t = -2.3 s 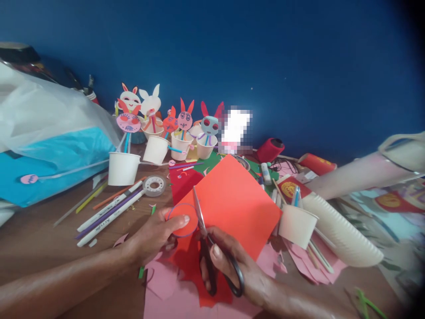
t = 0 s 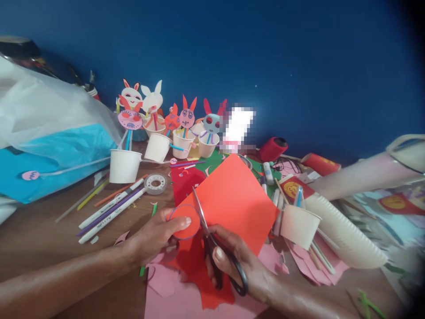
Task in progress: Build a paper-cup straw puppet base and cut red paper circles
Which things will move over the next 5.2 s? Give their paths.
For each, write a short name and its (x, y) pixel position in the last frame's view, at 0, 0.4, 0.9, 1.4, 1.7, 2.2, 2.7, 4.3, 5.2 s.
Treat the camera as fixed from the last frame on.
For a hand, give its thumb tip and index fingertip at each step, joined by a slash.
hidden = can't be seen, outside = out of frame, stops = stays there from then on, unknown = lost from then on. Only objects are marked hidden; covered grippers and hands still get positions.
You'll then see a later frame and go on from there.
large red paper sheet: (226, 222) (227, 221) (225, 223) (227, 224) (226, 224) (224, 224) (223, 228) (219, 243) (216, 250)
left hand: (196, 219)/(185, 228) (193, 219)/(186, 226) (193, 221)/(186, 232) (193, 222)/(187, 231) (194, 222)/(187, 230) (192, 221)/(186, 229) (194, 224)/(189, 230) (191, 230)/(189, 235) (191, 216)/(185, 227)
right hand: (213, 250)/(204, 247) (213, 250)/(207, 248) (220, 253)/(207, 246) (220, 255)/(206, 246) (220, 253)/(206, 243) (219, 249)/(207, 242) (220, 251)/(208, 244) (222, 258)/(208, 248) (220, 247)/(208, 240)

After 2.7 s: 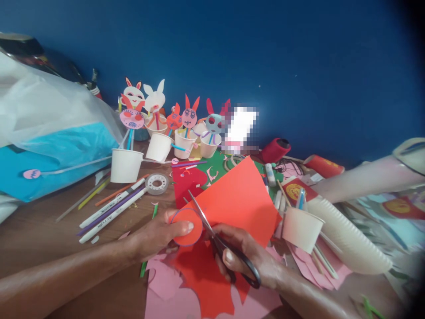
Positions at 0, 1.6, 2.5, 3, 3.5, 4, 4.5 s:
large red paper sheet: (225, 230) (221, 246) (217, 253) (217, 253) (215, 253) (213, 257) (212, 256)
red paper circle: (187, 227) (186, 230) (189, 224) (190, 213) (188, 213) (184, 217) (184, 217)
left hand: (196, 225)/(190, 231) (193, 232)/(190, 237) (193, 218)/(186, 228) (193, 214)/(194, 213) (194, 211)/(192, 219) (195, 217)/(187, 224) (194, 217)/(194, 220)
right hand: (223, 254)/(209, 246) (225, 262)/(210, 250) (222, 251)/(210, 243) (223, 244)/(208, 236) (218, 245)/(204, 234) (222, 248)/(205, 239) (220, 250)/(204, 238)

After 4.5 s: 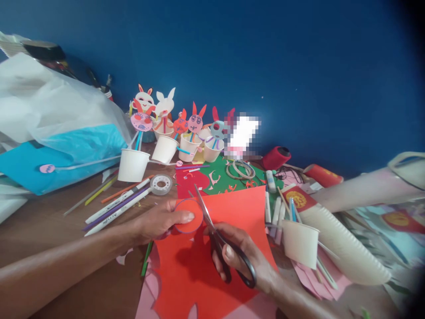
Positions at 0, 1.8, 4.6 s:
large red paper sheet: (214, 255) (209, 264) hidden
right hand: (223, 248)/(206, 238) (221, 256)/(205, 240) (219, 259)/(203, 245)

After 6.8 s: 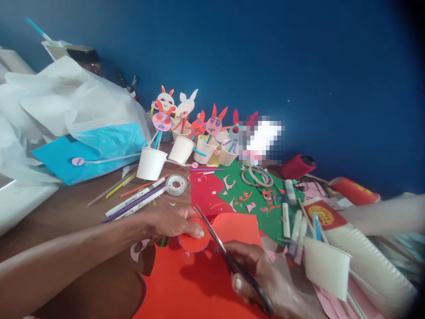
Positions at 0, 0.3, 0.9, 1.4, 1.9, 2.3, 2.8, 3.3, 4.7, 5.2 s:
black-handled scissors: (229, 259) (228, 258) (247, 240) (268, 201) (262, 198) (254, 203) (247, 205) (244, 212) stops
large red paper sheet: (206, 277) (206, 275) (221, 263) (239, 266) (240, 260) (230, 263) (226, 255) (226, 255) (226, 258) (226, 260)
red paper circle: (194, 235) (192, 235) (197, 219) (232, 217) (238, 206) (231, 205) (219, 188) (221, 189) stops
left hand: (203, 235)/(206, 236) (203, 235)/(208, 234) (210, 217)/(209, 222) (237, 219)/(233, 214) (249, 205)/(245, 210) (245, 202)/(243, 201) (229, 183)/(230, 184) (233, 182)/(233, 182) (233, 186)/(233, 188) (233, 185)/(235, 186)
right hand: (229, 282)/(217, 256) (227, 287)/(215, 258) (257, 264)/(234, 233) (255, 214)/(256, 197) (251, 206)/(252, 198) (242, 212)/(245, 201) (250, 216)/(237, 204) (246, 225)/(231, 208) stops

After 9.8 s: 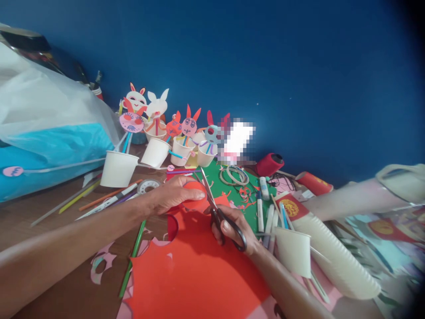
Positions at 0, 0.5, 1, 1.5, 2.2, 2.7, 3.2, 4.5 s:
large red paper sheet: (199, 267) (199, 267) (200, 267) (199, 267) (200, 266) (200, 266) (201, 267) (206, 257)
left hand: (205, 195)/(204, 196) (206, 197)/(205, 196) (205, 197)/(204, 197) (204, 199)/(204, 199) (203, 201)/(204, 199) (201, 201)/(204, 200) (201, 205)/(202, 203) (202, 188)/(202, 191)
right hand: (221, 225)/(207, 215) (220, 228)/(206, 216) (220, 225)/(207, 218) (218, 227)/(205, 218) (216, 227)/(205, 218) (216, 229)/(206, 219) (214, 233)/(203, 219) (215, 213)/(209, 204)

